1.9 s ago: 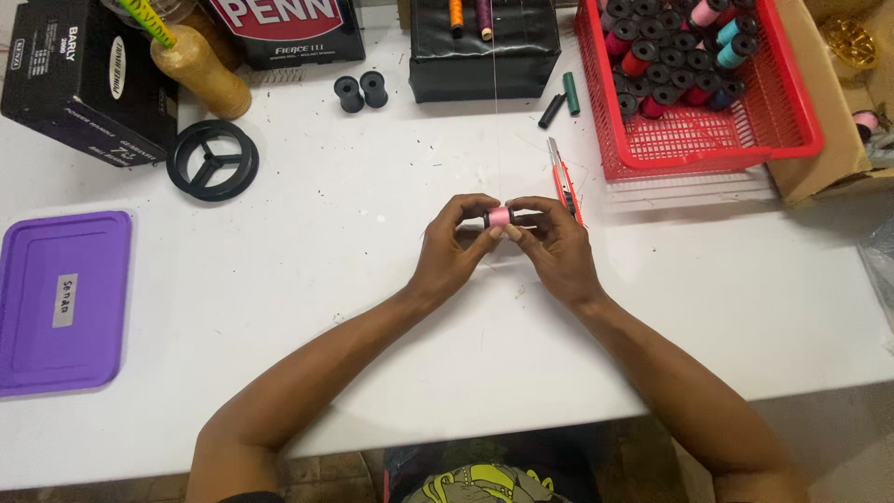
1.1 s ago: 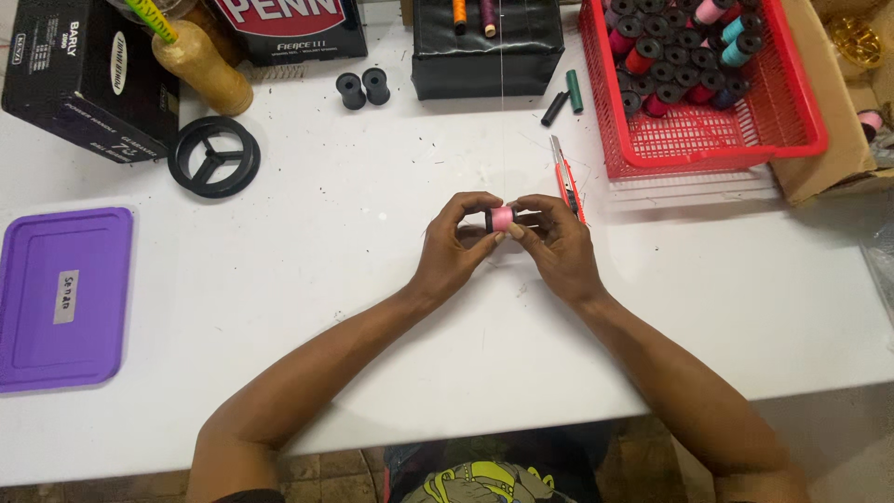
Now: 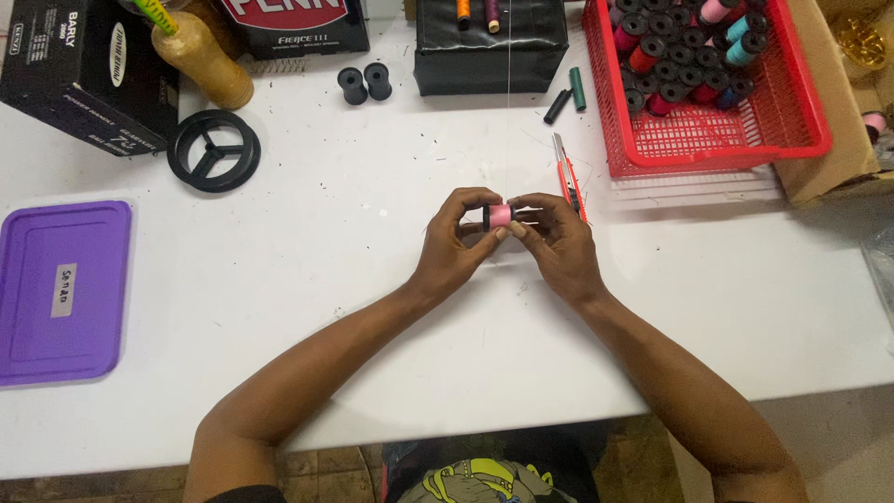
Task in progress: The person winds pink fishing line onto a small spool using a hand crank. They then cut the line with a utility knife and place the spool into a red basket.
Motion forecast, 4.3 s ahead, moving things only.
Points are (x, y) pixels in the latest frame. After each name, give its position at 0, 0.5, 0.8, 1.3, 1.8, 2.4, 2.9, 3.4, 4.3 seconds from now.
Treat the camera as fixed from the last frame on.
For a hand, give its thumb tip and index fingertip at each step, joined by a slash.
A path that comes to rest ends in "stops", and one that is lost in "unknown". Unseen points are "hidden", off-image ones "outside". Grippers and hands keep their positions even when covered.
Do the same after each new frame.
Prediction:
left hand: (505, 230)/(495, 199) (501, 225)/(494, 199) (501, 226)/(495, 200) (503, 229)/(495, 199) (503, 227)/(495, 199) (502, 228)/(494, 200) (503, 229)/(493, 197) (503, 229)/(492, 195) (498, 229)/(478, 192)
right hand: (513, 225)/(519, 201) (511, 227)/(518, 200) (514, 225)/(521, 200) (513, 226)/(521, 200) (512, 226)/(518, 200) (514, 223)/(520, 197) (518, 223)/(521, 199) (515, 225)/(522, 197) (560, 186)/(580, 163)

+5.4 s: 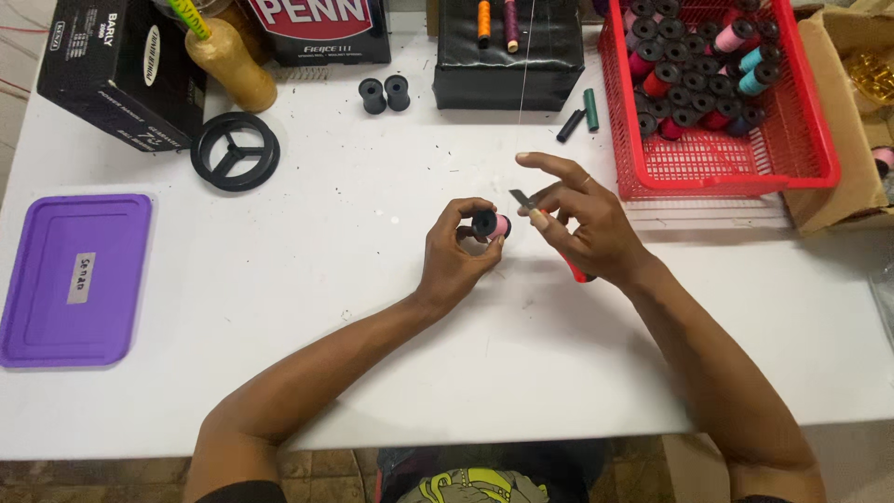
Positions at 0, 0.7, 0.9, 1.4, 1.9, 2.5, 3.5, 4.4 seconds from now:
small black spool of pink line: (493, 225) (488, 221) (485, 219) (487, 220) (490, 216) (512, 237) (736, 58) (737, 55)
red utility knife: (553, 238) (546, 249) (551, 253) (559, 256) (522, 250) stops
left hand: (500, 239)/(486, 207) (498, 238)/(485, 203) (495, 234)/(481, 199) (497, 235)/(482, 201) (500, 234)/(483, 197) (513, 255)/(496, 206) (510, 233)/(513, 239) (492, 208)/(496, 209)
right hand: (534, 214)/(534, 223) (520, 216)/(546, 223) (513, 220)/(541, 226) (520, 219)/(547, 223) (500, 212)/(506, 209) (496, 256)/(500, 222) (725, 59)/(739, 35) (562, 215)/(565, 215)

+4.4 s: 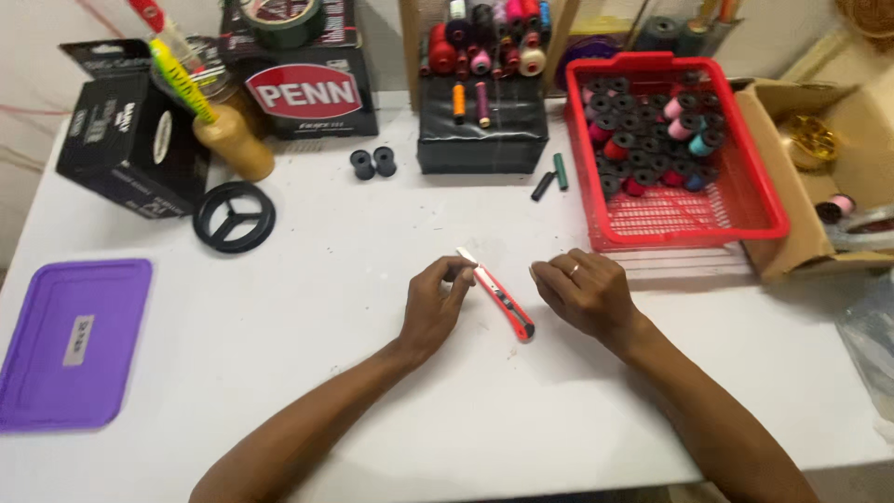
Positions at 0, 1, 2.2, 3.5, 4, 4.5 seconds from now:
empty black spool: (362, 165) (383, 215) (435, 216) stops
left hand: (470, 268)/(474, 268) (391, 225)/(382, 212) (473, 11)/outside outside stops
right hand: (536, 272)/(538, 272) (522, 279)/(521, 274) outside outside outside outside

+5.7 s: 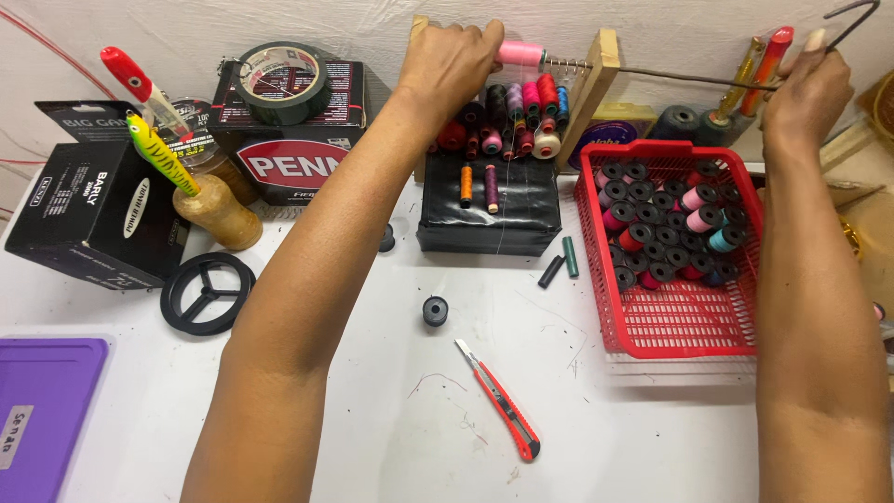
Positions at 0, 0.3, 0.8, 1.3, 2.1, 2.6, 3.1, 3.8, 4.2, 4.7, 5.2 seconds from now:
long pink thread spool: (518, 53) (518, 59) (496, 49) (475, 91) (400, 201) (499, 307) (640, 357) (643, 368) (593, 314) (576, 358) (556, 306)
bent metal crank rod: (691, 77) (690, 79) (689, 84) (680, 99) (681, 85) stops
left hand: (501, 67)/(485, 40) (484, 47)/(483, 52) (451, 32)/(454, 43) (440, 79)/(428, 91) (401, 243)/(360, 234) (492, 346)/(454, 324) (587, 390)/(542, 360) (622, 396)/(628, 353) (573, 346)/(561, 309) (577, 353)/(546, 348) (552, 311)/(525, 318)
right hand: (823, 45)/(787, 71) (829, 34)/(790, 69) (819, 45)/(782, 71) (803, 73)/(776, 84) outside/(861, 441) unknown

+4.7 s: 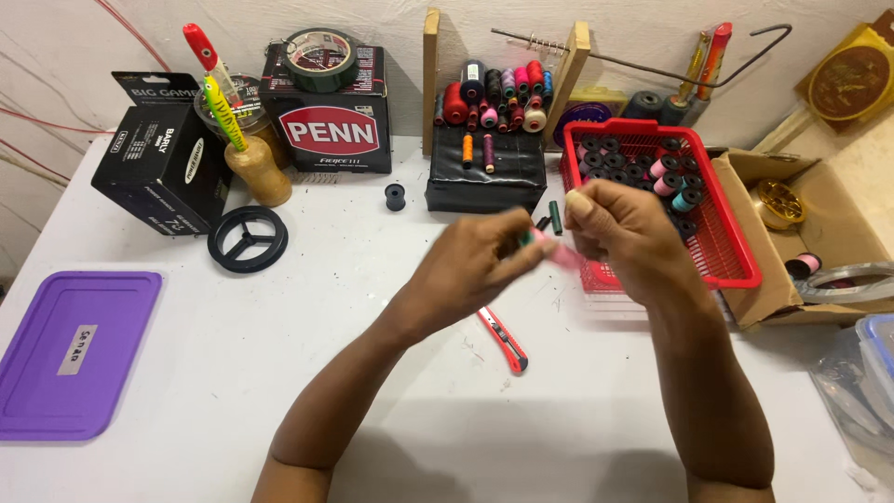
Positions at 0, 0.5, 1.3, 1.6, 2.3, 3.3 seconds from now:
long pink thread spool: (553, 250) (540, 221) (525, 264) (522, 205) (508, 215) (497, 69)
left hand: (553, 238)/(532, 249) (536, 220)/(516, 237) (527, 238)/(506, 255) (515, 194)/(503, 214) (499, 191)/(488, 221) (510, 411)/(480, 404)
right hand: (571, 200)/(570, 227) (563, 234)/(555, 253) (552, 230)/(544, 241) (519, 258)/(518, 253) (516, 233)/(521, 209) (490, 78)/(504, 63)

